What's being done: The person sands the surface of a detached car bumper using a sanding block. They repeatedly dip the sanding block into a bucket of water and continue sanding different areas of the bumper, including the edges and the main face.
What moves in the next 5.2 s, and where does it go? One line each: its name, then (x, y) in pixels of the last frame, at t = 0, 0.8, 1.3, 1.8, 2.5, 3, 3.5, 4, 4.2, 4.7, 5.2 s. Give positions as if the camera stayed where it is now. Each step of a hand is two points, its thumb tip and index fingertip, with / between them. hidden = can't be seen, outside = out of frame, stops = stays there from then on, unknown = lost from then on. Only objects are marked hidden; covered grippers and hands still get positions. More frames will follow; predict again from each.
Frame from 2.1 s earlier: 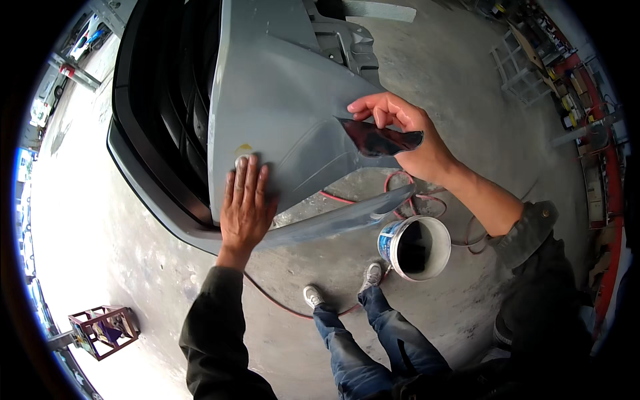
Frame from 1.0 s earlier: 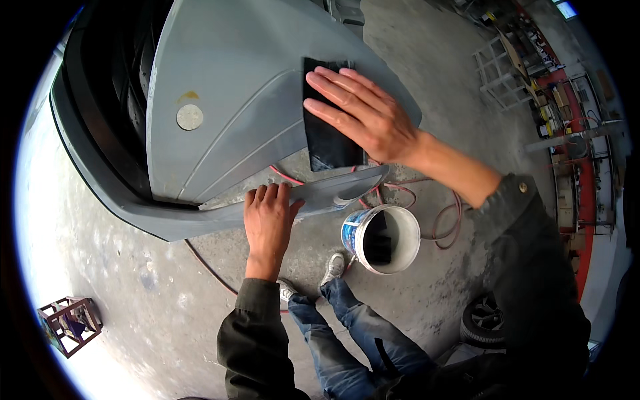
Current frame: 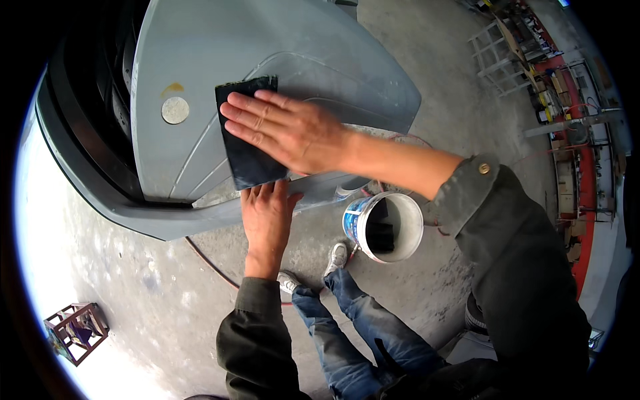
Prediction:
black sandpaper sheet: (252, 133) (274, 115) (297, 99) (317, 107) (253, 119) (238, 166) (214, 175) (203, 178) (192, 179) (203, 180) (237, 170)
left hand: (297, 198)/(284, 185) (285, 201)/(265, 191) (283, 202)/(264, 193) (281, 201)/(265, 186) (278, 203)/(263, 189) (279, 201)/(267, 190) (259, 210)/(253, 193) (267, 211)/(266, 182) (269, 210)/(267, 180) (270, 211)/(269, 183) (265, 221)/(266, 198)
right hand: (268, 138)/(233, 117) (288, 118)/(253, 92) (299, 110)/(264, 87) (316, 122)/(293, 93) (266, 133)/(243, 94) (257, 165)/(222, 159) (228, 173)/(197, 177) (213, 178)/(189, 183) (202, 184)/(178, 186) (209, 184)/(189, 191) (243, 171)/(218, 179)

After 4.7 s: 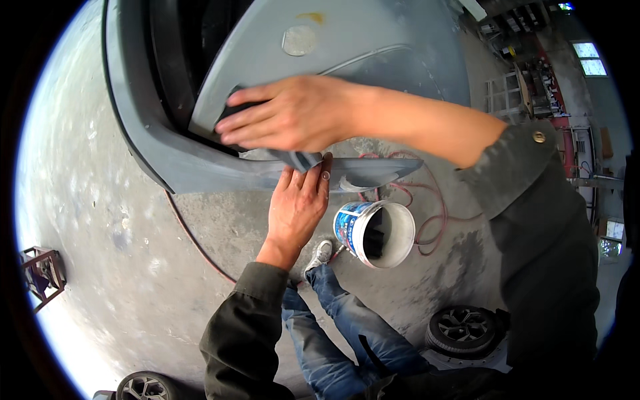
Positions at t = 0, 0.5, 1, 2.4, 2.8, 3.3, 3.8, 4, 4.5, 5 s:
black sandpaper sheet: (267, 130) (310, 132) (291, 140) (410, 33) (329, 27) outside outside outside (296, 26) (287, 120)
left hand: (316, 186)/(325, 157) (310, 194)/(317, 171) (309, 197)/(314, 179) (305, 181)/(304, 158) (306, 183)/(301, 164) (301, 183)/(294, 165) (302, 183)/(295, 165) (299, 183)/(293, 165) (307, 182)/(300, 166) (259, 201)/(254, 182)
right hand: (274, 136)/(244, 137) (316, 136)/(285, 134) (298, 145)/(264, 144) (412, 40)/outside (336, 27)/outside (342, 8)/outside outside outside (318, 30)/outside (267, 137)/(257, 118)

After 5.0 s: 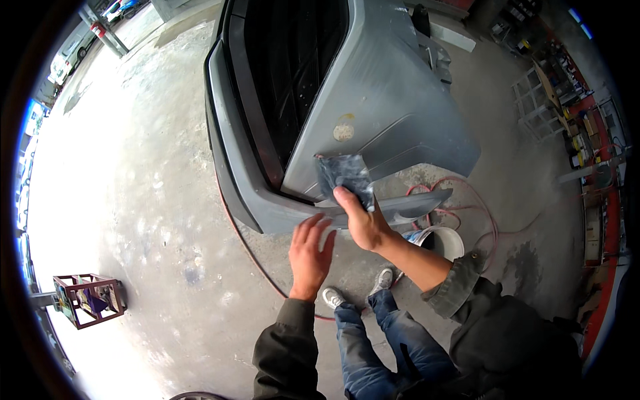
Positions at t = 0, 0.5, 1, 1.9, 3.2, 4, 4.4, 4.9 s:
black sandpaper sheet: (344, 180) (304, 223) (250, 211) (200, 126) (192, 112) (177, 121) (185, 106) (179, 158)
left hand: (330, 233)/(326, 220) (268, 228)/(263, 212) (198, 150)/(195, 140) (202, 162)/(206, 157) (183, 98)/(188, 86) (187, 91)/(192, 84) (183, 96)/(194, 82) (180, 88)/(180, 83)
right hand: (334, 192)/(325, 180) (288, 225)/(284, 190) (227, 224)/(246, 167) (171, 149)/(206, 82) (168, 139)/(203, 75) (159, 143)/(194, 79) (164, 131)/(202, 69) (175, 150)/(194, 107)

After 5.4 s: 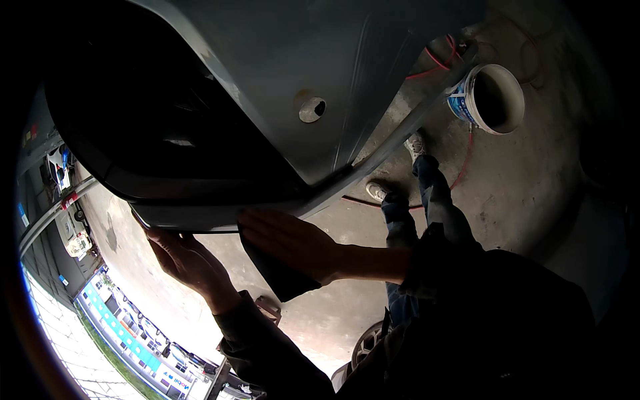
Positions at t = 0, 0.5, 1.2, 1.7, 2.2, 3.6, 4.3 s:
black sandpaper sheet: (277, 261) (326, 229) (246, 262) (236, 263) (211, 258) (319, 230) (298, 261)
left hand: (148, 240)/(137, 212) (146, 236)/(136, 209) (145, 233)/(139, 205) (144, 226)/(138, 194) (149, 226)/(143, 190) (297, 256)/(289, 247) (198, 242)/(185, 227)
right hand: (274, 261)/(251, 225) (320, 238)/(303, 200) (243, 272)/(225, 229) (231, 266)/(218, 221) (201, 274)/(175, 228) (356, 264)/(334, 243) (290, 262)/(271, 227)

